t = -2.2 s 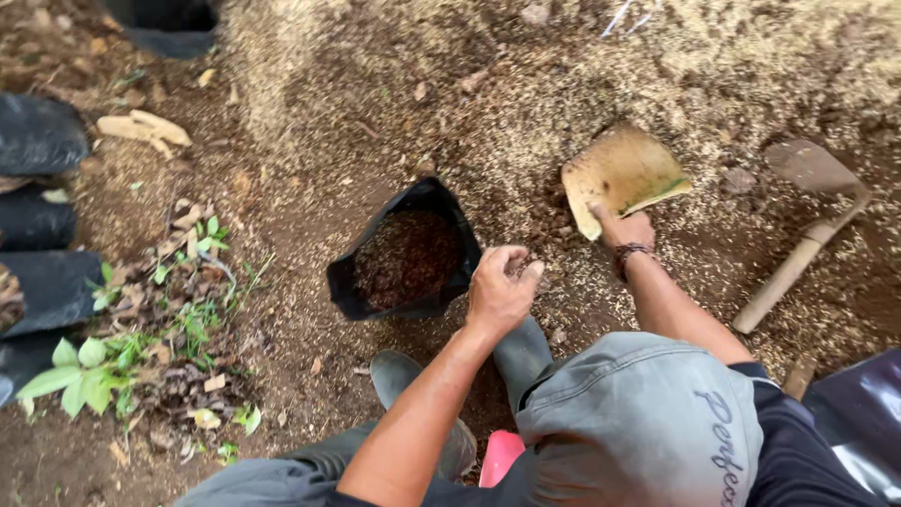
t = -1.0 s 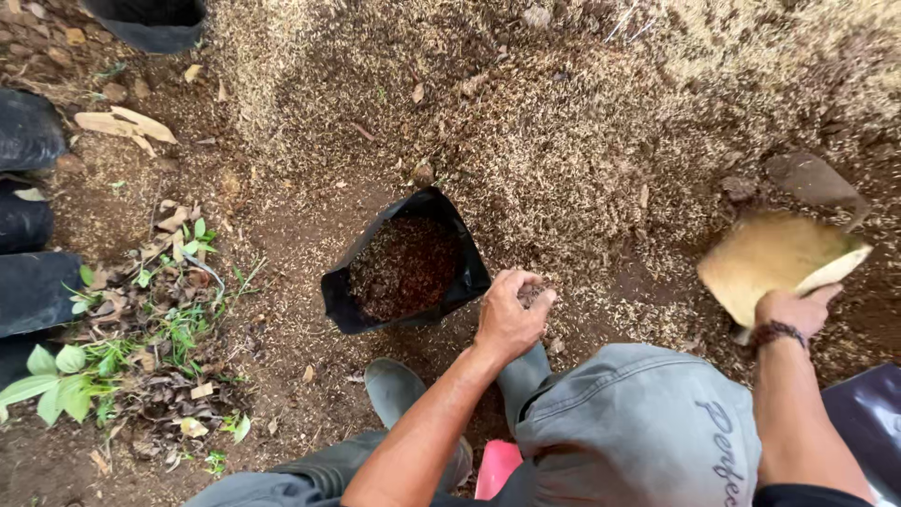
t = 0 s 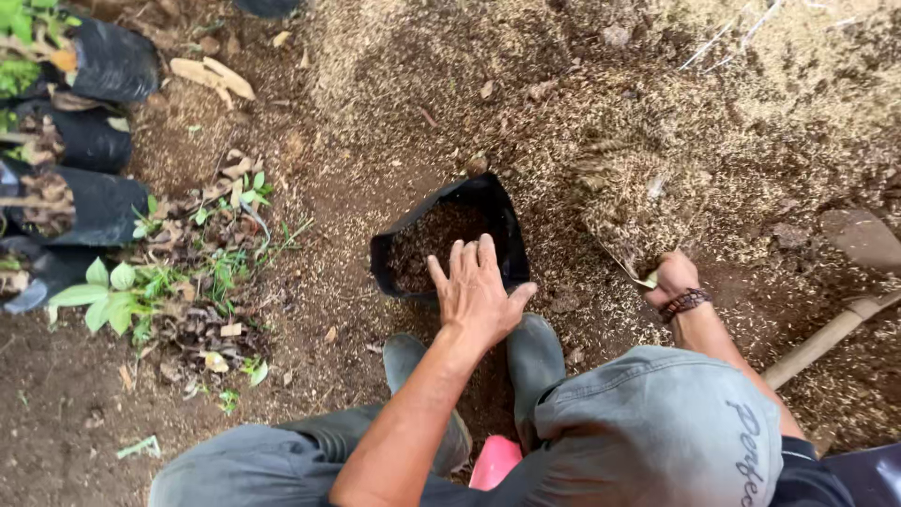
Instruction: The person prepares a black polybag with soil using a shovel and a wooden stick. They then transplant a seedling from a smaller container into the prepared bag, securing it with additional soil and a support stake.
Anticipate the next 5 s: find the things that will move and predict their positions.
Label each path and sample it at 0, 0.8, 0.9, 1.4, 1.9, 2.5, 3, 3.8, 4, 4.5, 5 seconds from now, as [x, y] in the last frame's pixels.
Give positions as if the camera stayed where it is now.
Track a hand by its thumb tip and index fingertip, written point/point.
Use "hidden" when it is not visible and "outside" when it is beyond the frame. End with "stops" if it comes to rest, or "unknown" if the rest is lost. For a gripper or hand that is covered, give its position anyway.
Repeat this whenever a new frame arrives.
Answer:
large black polybag with soil: [448, 234] [427, 240] [427, 243] [447, 244] [435, 229] [452, 255] [460, 229] [480, 223] [480, 224] [468, 217] [466, 222]
yellowish plastic scoop: [626, 246] [509, 179] [527, 167] [649, 197] [631, 184] stops
left hand: [529, 286]/[486, 231] [506, 278]/[511, 282] [503, 277]/[509, 281] [413, 211]/[390, 182] [370, 240]/[374, 243] [400, 276]/[403, 278] [391, 272]/[389, 269] [394, 252]/[397, 254] [385, 253]/[391, 251] [457, 288]/[459, 297] [465, 281]/[469, 291]
right hand: [658, 253]/[657, 248] [533, 200]/[522, 132] [552, 190]/[546, 125] [627, 155]/[666, 145] [523, 204]/[525, 200] [506, 216]/[532, 216] [465, 233]/[465, 214] [456, 259]/[465, 258] [456, 260]/[461, 257] [505, 253]/[505, 245] [501, 266]/[498, 249]

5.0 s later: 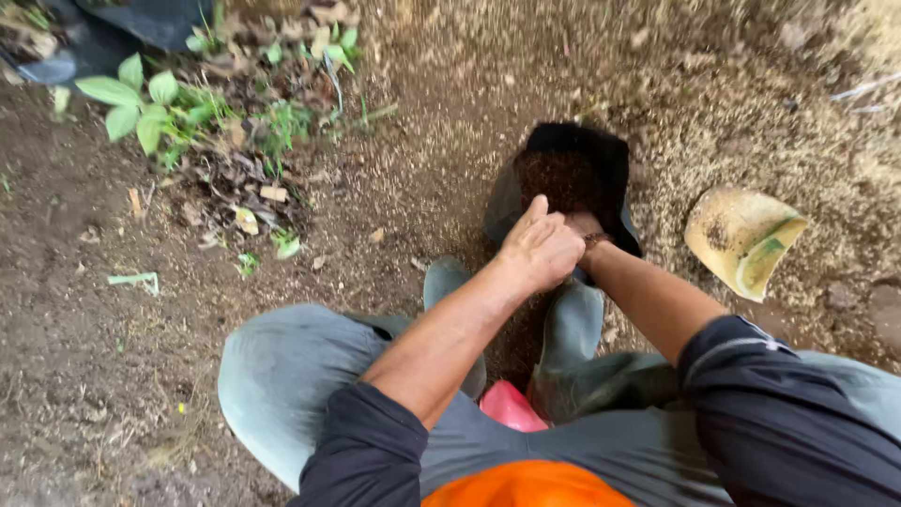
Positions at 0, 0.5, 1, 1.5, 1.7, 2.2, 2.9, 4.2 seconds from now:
large black polybag with soil: [566, 186] [600, 192] [560, 204] [550, 220] [574, 210] [582, 217] [562, 243] [535, 199]
left hand: [564, 248]/[559, 259] [577, 251]/[569, 221] [483, 157]/[490, 166] [491, 195]/[491, 187] [496, 179]/[497, 177] [488, 183]/[487, 181] [504, 180]/[508, 182] [460, 175]/[462, 160]
right hand: [545, 240]/[548, 222] [546, 253]/[544, 222] [510, 276]/[525, 262] [546, 224]/[559, 219] [525, 217]/[543, 205] [508, 215]/[514, 219] [532, 233]/[534, 212] [526, 241]/[531, 228]

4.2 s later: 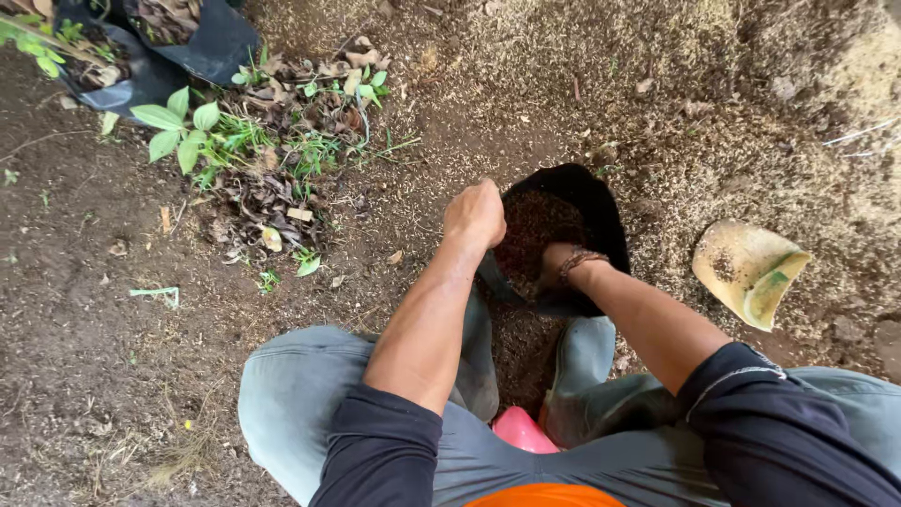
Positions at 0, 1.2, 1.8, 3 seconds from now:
large black polybag with soil: [552, 237] [542, 233] [553, 236] [538, 224]
left hand: [483, 213]/[486, 198] [485, 211]/[479, 177] [549, 218]/[554, 210] [358, 198]/[338, 160]
right hand: [542, 277]/[547, 265] [543, 264]/[548, 267] [548, 264]/[544, 267] [622, 145]/[620, 104]

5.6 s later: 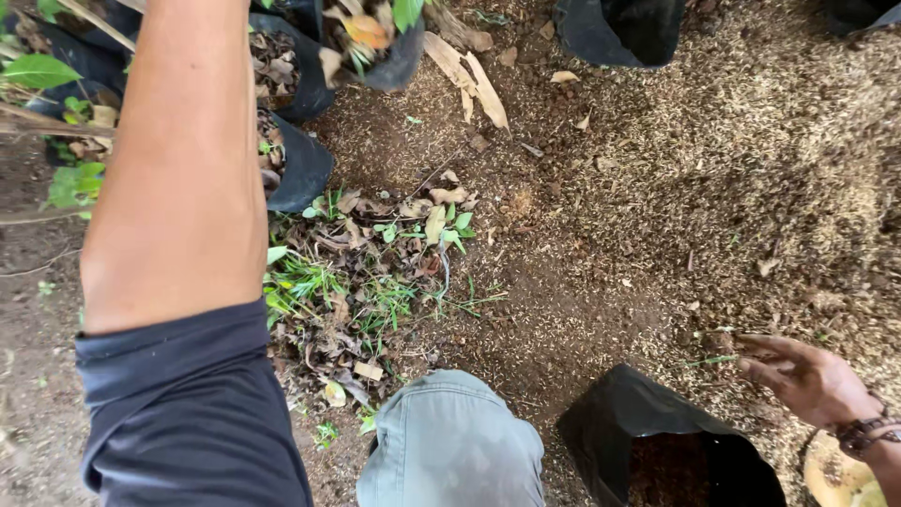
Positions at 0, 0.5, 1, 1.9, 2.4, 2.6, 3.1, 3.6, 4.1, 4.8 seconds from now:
tall sapling in small black polybag: [377, 45] [456, 345] outside outside outside outside outside outside outside outside
leafy green weed: hidden [512, 339] [515, 489] outside outside outside [495, 451] hidden hidden hidden
left hand: outside [233, 154]/[283, 172] [296, 428]/[297, 424] outside/[369, 482] outside outside outside outside outside outside
right hand: [747, 368]/[745, 342] [722, 359]/[715, 333] [726, 428]/[714, 387] [641, 477]/[635, 436] [499, 483]/[504, 367] [474, 463]/[475, 372] [501, 365]/[500, 344] [498, 357]/[475, 316] [494, 373]/[477, 362] [483, 439]/[448, 404]

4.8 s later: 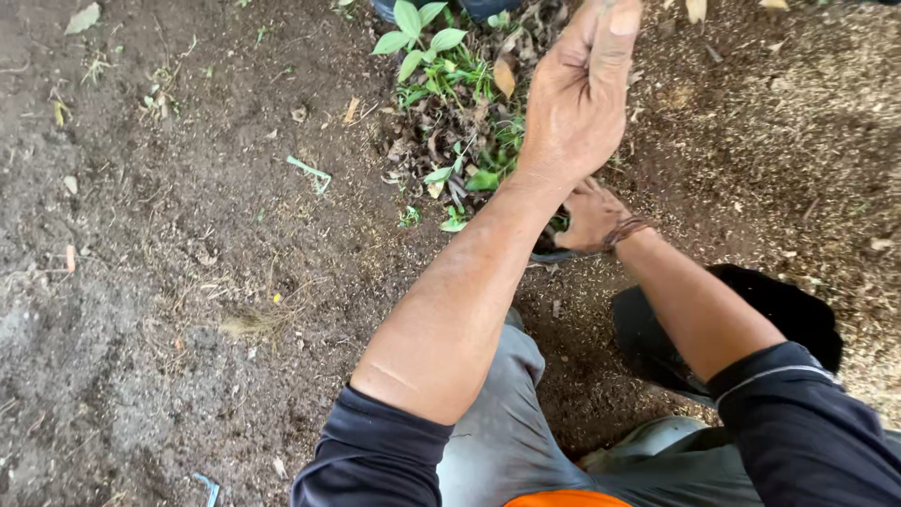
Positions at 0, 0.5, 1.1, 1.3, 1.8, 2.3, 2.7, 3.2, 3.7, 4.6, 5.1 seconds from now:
tall sapling in small black polybag: [563, 228] [568, 220] [572, 233] [569, 244] [588, 240] [671, 275] [819, 403] [685, 399] [585, 278] hidden hidden
left hand: [621, 35]/[644, 25] [615, 33]/[633, 46] [624, 28]/[636, 61] [625, 35]/[634, 68] [669, 47]/[659, 79] [858, 306]/[789, 265] unknown
right hand: [556, 230]/[541, 190] [532, 245]/[543, 219] [582, 172]/[614, 97] [537, 210]/[563, 149] [554, 208]/[554, 194] [560, 234]/[559, 215] [569, 268]/[573, 257] [564, 267]/[576, 272] [530, 241]/[538, 241] unknown

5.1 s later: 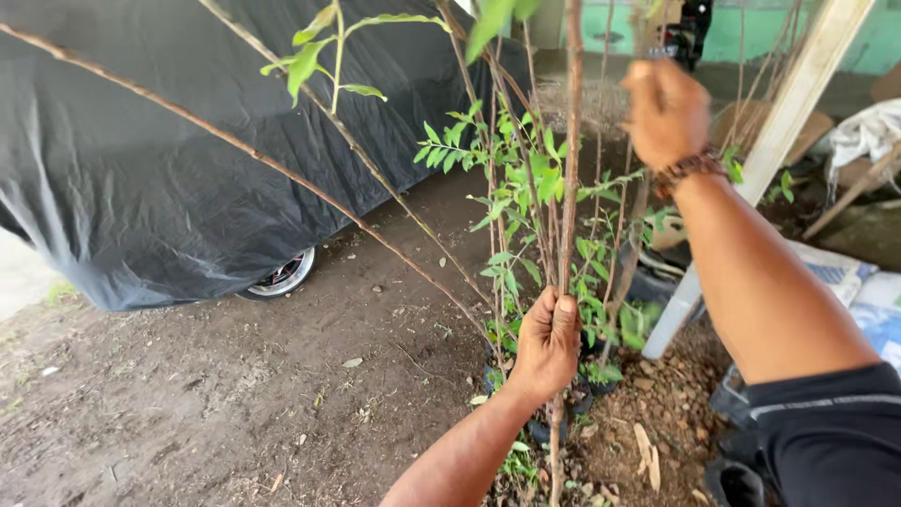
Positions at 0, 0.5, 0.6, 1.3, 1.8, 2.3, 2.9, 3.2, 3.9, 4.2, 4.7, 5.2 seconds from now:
tall sapling in small black polybag: [560, 366] [478, 338] [493, 328] [581, 419] outside outside outside outside outside outside outside outside
left hand: [566, 303]/[570, 325] [470, 285]/[481, 306] [496, 308]/[508, 335] [602, 384]/[608, 403] [743, 267]/[740, 288] outside outside outside outside outside outside outside
right hand: [651, 71]/[643, 75] [760, 91]/[745, 103] [749, 93]/[737, 104] [705, 78]/[702, 83] [746, 318]/[722, 300] outside outside outside outside outside outside outside

